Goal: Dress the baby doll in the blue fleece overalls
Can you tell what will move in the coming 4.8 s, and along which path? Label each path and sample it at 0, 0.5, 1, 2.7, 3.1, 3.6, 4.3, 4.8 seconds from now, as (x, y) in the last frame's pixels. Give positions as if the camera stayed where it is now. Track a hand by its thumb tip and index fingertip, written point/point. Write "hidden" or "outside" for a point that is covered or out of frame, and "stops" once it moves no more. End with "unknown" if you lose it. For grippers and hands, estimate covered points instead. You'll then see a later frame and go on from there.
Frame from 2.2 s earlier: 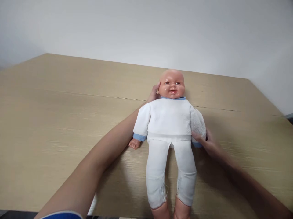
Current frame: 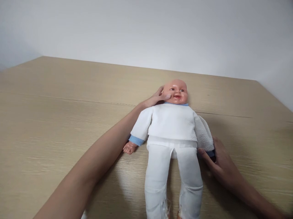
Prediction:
left hand: (171, 95)/(171, 87) (172, 96)/(172, 87) (171, 96)/(172, 89) (172, 94)/(174, 90) (171, 94)/(174, 89) (160, 88)/(159, 85) unknown
right hand: (199, 149)/(201, 137) (199, 149)/(200, 137) (199, 149)/(201, 138) (197, 145)/(200, 134) (197, 145)/(200, 133) (213, 146)/(217, 125) outside outside

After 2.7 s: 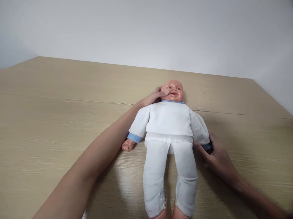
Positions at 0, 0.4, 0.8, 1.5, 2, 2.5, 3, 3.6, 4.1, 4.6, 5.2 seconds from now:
blue fleece overalls with elephant face: hidden hidden hidden hidden outside outside hidden (206, 211) (195, 196) (191, 183) (201, 166)
left hand: (169, 93)/(171, 89) (168, 92)/(171, 88) (157, 87)/(156, 84) unknown
right hand: (194, 141)/(197, 131) (193, 141)/(197, 130) (208, 142)/(213, 122) outside outside outside unknown

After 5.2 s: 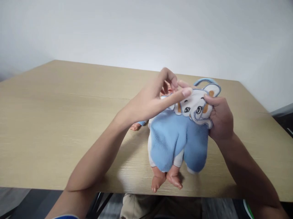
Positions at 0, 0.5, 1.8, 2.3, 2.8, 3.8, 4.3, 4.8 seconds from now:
blue fleece overalls with elephant face: (182, 129) (183, 128) (181, 128) (180, 127) (181, 130) (184, 124) (186, 118) (194, 115)
left hand: (192, 92)/(178, 90) (191, 98)/(174, 100) (192, 111)/(183, 102) (185, 118)/(183, 110) (178, 129)/(175, 117) (184, 119)/(175, 112) (174, 127)/(164, 121) (195, 124)/(177, 120)
right hand: (199, 90)/(181, 87) (196, 91)/(191, 109) (194, 124)/(188, 106) (196, 135)/(187, 117) (191, 137)/(175, 113) unknown

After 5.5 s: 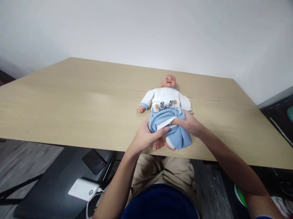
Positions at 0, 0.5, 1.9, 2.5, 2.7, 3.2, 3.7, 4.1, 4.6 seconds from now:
blue fleece overalls with elephant face: (169, 123) (166, 127) (161, 130) (161, 130) (162, 130) (162, 123) (165, 120) (170, 120) (172, 122)
right hand: (166, 121)/(165, 114) (165, 129)/(168, 125) (163, 132)/(168, 129) (161, 131)/(163, 127) (163, 131)/(164, 125) (165, 127)/(167, 121) (167, 121)/(168, 115) (174, 116)/(173, 113) (176, 121)/(175, 120)

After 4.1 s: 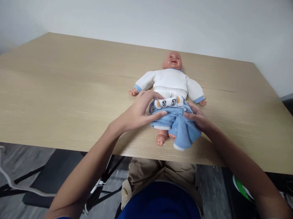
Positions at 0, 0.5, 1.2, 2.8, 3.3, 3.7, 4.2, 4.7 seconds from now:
blue fleece overalls with elephant face: (175, 119) (177, 121) (181, 123) (180, 115) (181, 114) (180, 112) (181, 120) (181, 132)
left hand: (166, 112)/(163, 101) (181, 114)/(175, 110) (186, 122)/(188, 118) (171, 129)/(178, 121) (181, 121)/(181, 118) (176, 125)/(193, 113) (181, 118)/(183, 117) (177, 130)/(180, 118)
right hand: (180, 115)/(178, 109) (182, 121)/(180, 117) (191, 126)/(186, 121) (194, 104)/(186, 105) (198, 115)/(186, 117) (190, 129)/(182, 115) (180, 126)/(184, 117) (178, 140)/(182, 134)

